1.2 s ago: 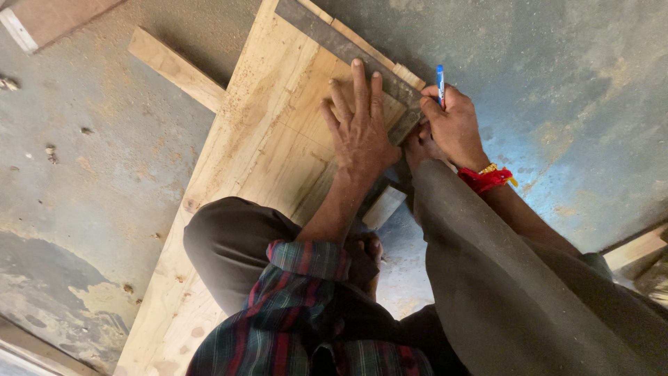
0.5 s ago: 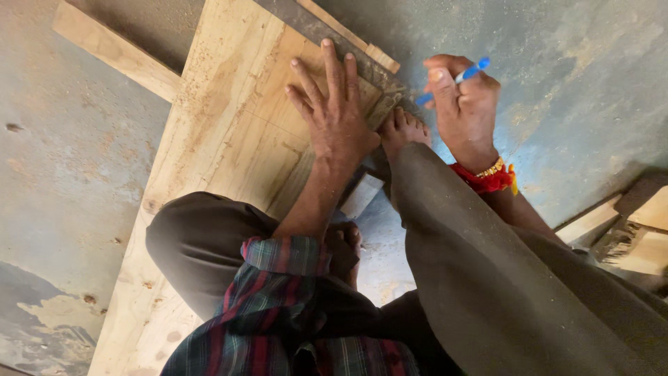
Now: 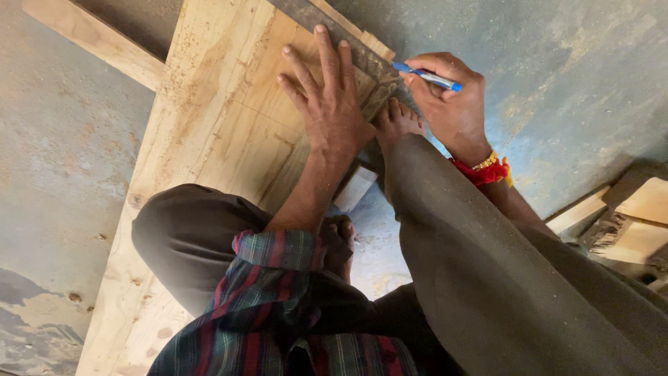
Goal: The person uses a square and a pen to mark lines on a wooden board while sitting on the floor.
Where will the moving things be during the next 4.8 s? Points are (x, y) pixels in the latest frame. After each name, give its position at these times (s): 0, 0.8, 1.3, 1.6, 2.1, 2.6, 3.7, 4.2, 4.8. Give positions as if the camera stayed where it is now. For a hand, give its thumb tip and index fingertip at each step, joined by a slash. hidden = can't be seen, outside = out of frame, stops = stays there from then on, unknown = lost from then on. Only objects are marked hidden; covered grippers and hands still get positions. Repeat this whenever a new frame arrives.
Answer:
metal try square: (336, 34) (338, 37) (335, 35) (334, 34) (334, 37) (314, 23) (302, 9) (300, 11) (321, 26)
blue and white pen: (426, 76) (427, 68) (419, 65) (410, 57) (398, 48) outside outside outside (390, 55)
right hand: (411, 77)/(411, 64) (411, 71)/(411, 63) (403, 68)/(404, 60) (394, 60)/(399, 56) (383, 52)/(387, 45) (330, 10)/(336, 3) outside outside (373, 59)/(372, 44)

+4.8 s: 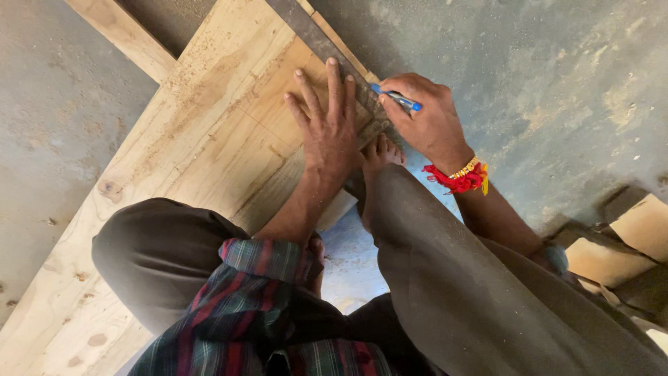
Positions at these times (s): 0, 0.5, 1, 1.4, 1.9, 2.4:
metal try square: (334, 61) (337, 65) (339, 65) (411, 64) (469, 48) (469, 15)
blue and white pen: (396, 97) (415, 112) (435, 106) (457, 102) (485, 105) (487, 87)
left hand: (353, 135)/(347, 77) (359, 132)/(349, 77) (379, 143)/(358, 132) (394, 158)/(387, 145) (395, 174)/(393, 158) (357, 203)/(356, 183)
right hand: (382, 97)/(384, 85) (400, 113)/(402, 106) (423, 114)/(418, 114) (440, 116)/(438, 121) (474, 98)/(472, 105) (493, 88)/(512, 73)

